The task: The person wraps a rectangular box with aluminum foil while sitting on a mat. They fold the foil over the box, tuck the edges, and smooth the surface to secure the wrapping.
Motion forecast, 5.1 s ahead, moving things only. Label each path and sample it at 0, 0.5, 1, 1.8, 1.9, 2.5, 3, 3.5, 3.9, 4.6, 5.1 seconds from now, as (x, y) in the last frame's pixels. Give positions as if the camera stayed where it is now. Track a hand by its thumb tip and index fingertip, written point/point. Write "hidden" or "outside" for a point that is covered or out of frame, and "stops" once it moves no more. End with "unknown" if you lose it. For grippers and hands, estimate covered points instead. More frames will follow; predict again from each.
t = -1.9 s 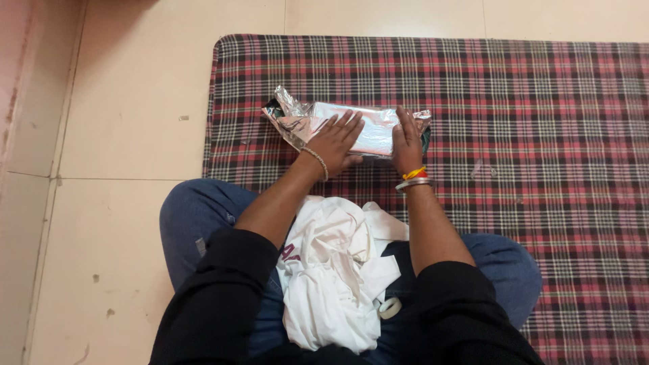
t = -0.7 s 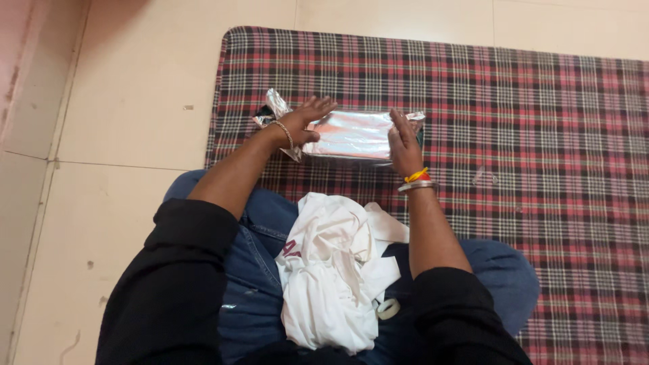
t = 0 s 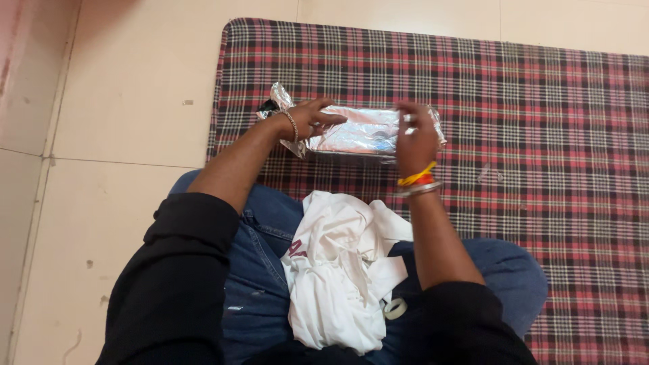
small strip of clear tape: (235, 307) (235, 307) (235, 307) hidden hidden hidden (394, 115) (387, 118) stops
left hand: (323, 134)/(344, 121) (324, 133)/(346, 122) (322, 137)/(346, 125) (321, 137)/(345, 126) (321, 137)/(345, 125) (318, 138)/(344, 125) (319, 135)/(343, 123) (327, 132)/(348, 122) (343, 135)/(349, 124) (368, 135)/(367, 118) (366, 138)/(361, 129)
right hand: (403, 119)/(399, 107) (247, 240)/(246, 213) (231, 298)/(210, 277) (228, 329)/(213, 323) (227, 327)/(215, 322) (227, 327)/(221, 323) (394, 118)/(392, 113) (390, 120)/(392, 116) (393, 122)/(396, 118) stops

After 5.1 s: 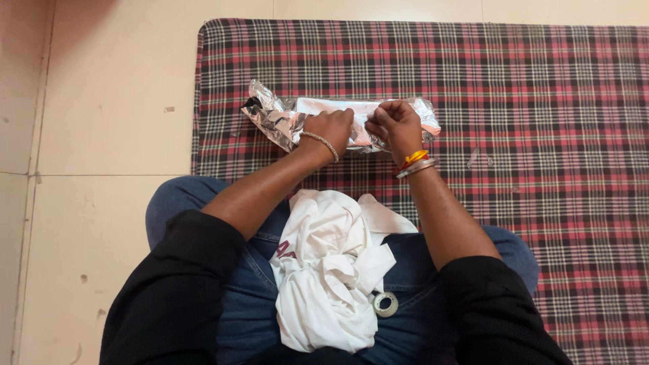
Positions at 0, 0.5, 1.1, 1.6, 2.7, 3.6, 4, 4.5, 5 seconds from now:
left hand: (352, 131)/(346, 122) (339, 126)/(334, 117) (342, 127)/(339, 122) (340, 129)/(337, 124) (339, 116)/(328, 111) (330, 111)/(328, 108) (334, 110)/(329, 107) (339, 115)/(351, 102) (343, 132)/(351, 117)
right hand: (380, 110)/(381, 109) (375, 111)/(376, 106) (354, 126)/(358, 104) (353, 128)/(356, 122) (364, 118)/(373, 112) (366, 113)/(380, 108) (368, 112)/(385, 105) (373, 113)/(381, 109) (373, 115)/(377, 110)

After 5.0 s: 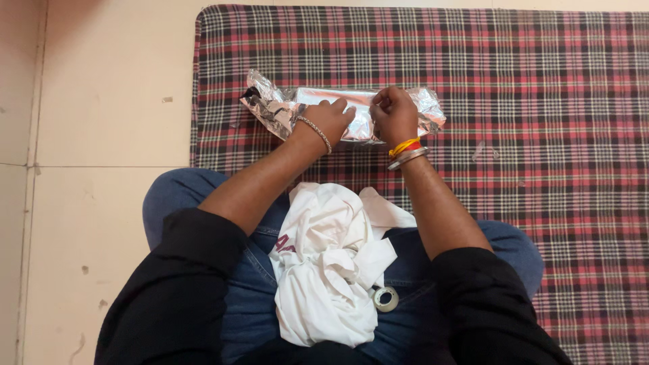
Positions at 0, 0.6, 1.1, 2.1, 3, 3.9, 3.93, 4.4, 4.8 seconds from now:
left hand: (342, 126)/(350, 110) (329, 122)/(331, 117) (340, 127)/(354, 110) (334, 127)/(342, 111) (331, 123)/(333, 118) (343, 126)/(356, 110) (343, 127)/(355, 110) (332, 126)/(345, 111) (327, 123)/(331, 117)

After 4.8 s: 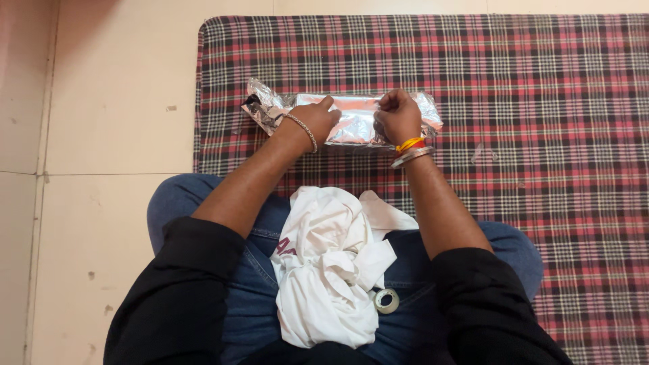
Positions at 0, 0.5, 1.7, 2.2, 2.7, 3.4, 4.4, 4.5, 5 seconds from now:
foil-wrapped rectangular box: (349, 120) (348, 117) (358, 113) (374, 108) (384, 100) (383, 91) (360, 121) (358, 113) (350, 134)
left hand: (327, 125)/(331, 119) (293, 99)/(304, 89) (298, 135)/(301, 112) (316, 136)/(314, 113) (325, 144)/(327, 120) (314, 147)/(312, 109) (325, 170)/(331, 93) (336, 178)/(332, 95) (342, 159)/(335, 96)
right hand: (377, 113)/(384, 103) (396, 89)/(404, 81) (377, 127)/(366, 118) (333, 161)/(325, 134) (345, 146)/(350, 122) (343, 144)/(349, 128) (391, 141)/(399, 93) (384, 149)/(400, 91) (355, 193)/(364, 113)

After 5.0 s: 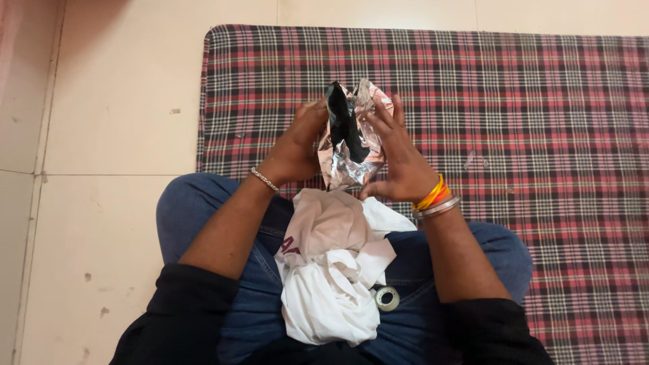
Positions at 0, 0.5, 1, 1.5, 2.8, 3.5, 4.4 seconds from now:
left hand: (345, 161)/(341, 100) (347, 165)/(348, 112) (350, 161)/(353, 130) (350, 164)/(346, 106) (346, 203)/(374, 134) (355, 168)/(363, 147) (361, 158)/(359, 139)
right hand: (357, 195)/(368, 117) (362, 154)/(371, 122) (358, 162)/(372, 134) (369, 166)/(382, 118) (372, 136)/(383, 123) (377, 154)/(368, 128) (362, 157)/(367, 143)

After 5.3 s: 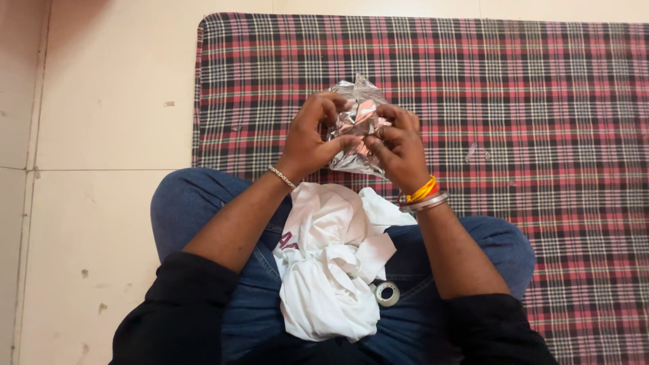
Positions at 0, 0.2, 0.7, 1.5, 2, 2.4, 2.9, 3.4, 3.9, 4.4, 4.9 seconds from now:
foil-wrapped rectangular box: (357, 126) (355, 125) (354, 123) (352, 126) (353, 128) (352, 127) (352, 126) (350, 111) (370, 80) (417, 68) (407, 68)
left hand: (358, 139)/(338, 119) (357, 138)/(346, 122) (350, 127)/(347, 124) (350, 122)/(343, 119) (348, 121)/(343, 116) (346, 122)/(346, 114) (341, 118)/(328, 105) (338, 126)/(318, 114) (345, 132)/(331, 91) (341, 119)/(334, 102) (344, 124)/(334, 119)
right hand: (366, 143)/(372, 140) (367, 141)/(369, 130) (362, 143)/(361, 132) (364, 131)/(365, 132) (357, 131)/(365, 132) (356, 130)/(357, 118) (355, 134)/(358, 123) (355, 135)/(358, 126) (363, 139)/(368, 106) (386, 115)/(372, 96) (381, 121)/(374, 99)

